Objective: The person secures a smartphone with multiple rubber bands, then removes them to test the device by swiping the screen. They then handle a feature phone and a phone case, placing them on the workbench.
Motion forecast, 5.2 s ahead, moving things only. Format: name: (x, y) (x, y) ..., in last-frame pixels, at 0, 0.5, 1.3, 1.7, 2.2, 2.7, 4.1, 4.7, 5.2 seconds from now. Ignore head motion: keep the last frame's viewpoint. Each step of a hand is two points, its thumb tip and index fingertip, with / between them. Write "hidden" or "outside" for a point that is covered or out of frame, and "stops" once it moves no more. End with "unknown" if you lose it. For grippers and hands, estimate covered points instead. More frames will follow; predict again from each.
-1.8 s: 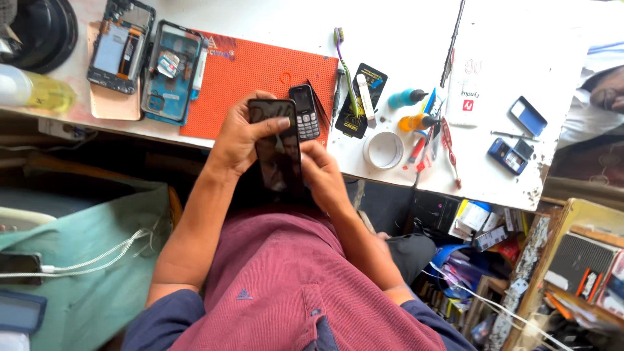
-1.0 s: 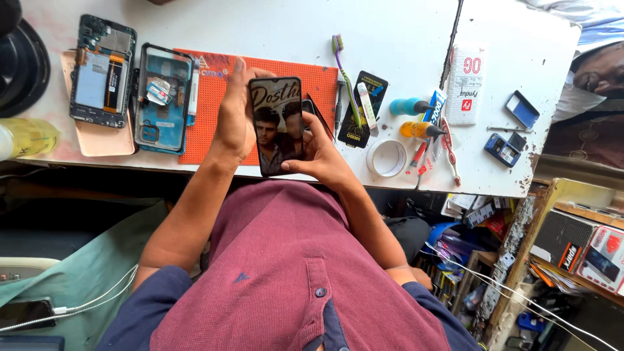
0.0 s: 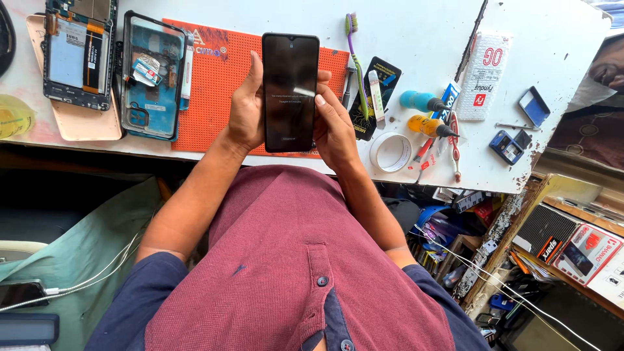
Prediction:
black smartphone: (290, 93) (261, 77) (239, 64) (236, 63) (239, 67) (240, 67) (229, 74) (235, 81) (237, 73)
left hand: (249, 53)/(313, 59) (210, 30)/(278, 28) (191, 35)/(248, 24) (189, 33)/(249, 25) (194, 39)/(255, 33) (195, 39)/(253, 30) (182, 47)/(236, 37) (189, 53)/(240, 41) (188, 47)/(242, 31)
right hand: (321, 98)/(304, 83) (310, 114)/(320, 90) (265, 141)/(263, 108) (268, 133)/(269, 98) (265, 125)/(270, 85) (259, 139)/(258, 104) (323, 169)/(321, 158) (336, 181)/(333, 176) (284, 171)/(264, 159)

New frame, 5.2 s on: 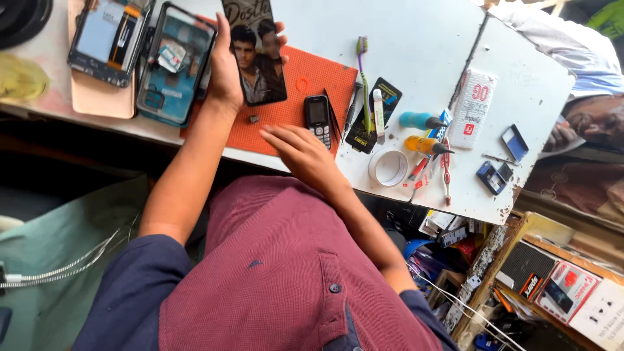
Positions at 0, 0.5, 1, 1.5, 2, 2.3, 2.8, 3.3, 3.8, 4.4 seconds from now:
black smartphone: (254, 49) (250, 33) (253, 25) (253, 30) (254, 32) (249, 39) (233, 88) (230, 215) (223, 262) (177, 303)
left hand: (215, 14)/(264, 12) outside/(263, 3) outside outside outside (212, 1)/(258, 5) (189, 57)/(241, 51) (187, 197)/(237, 181) (187, 258)/(220, 233) (136, 310)/(175, 271)
right hand: (284, 151)/(268, 134) (295, 119)/(290, 103) (361, 127)/(363, 118) (349, 115)/(346, 103) (349, 127)/(346, 117) (346, 129)/(344, 121) (307, 142)/(306, 130) (267, 195)/(252, 185) (253, 220)/(243, 222) (237, 228)/(233, 223)

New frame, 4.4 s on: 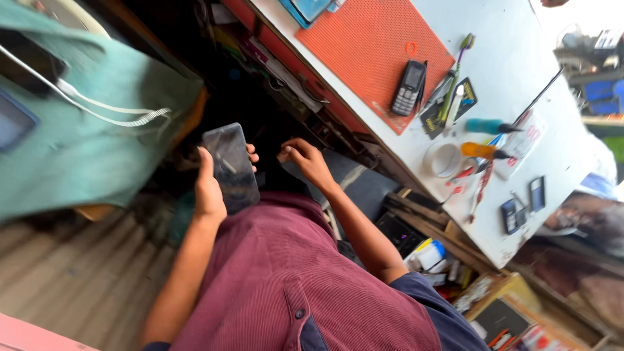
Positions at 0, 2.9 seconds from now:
right hand: (290, 149)/(285, 146) (247, 93)/(248, 98)

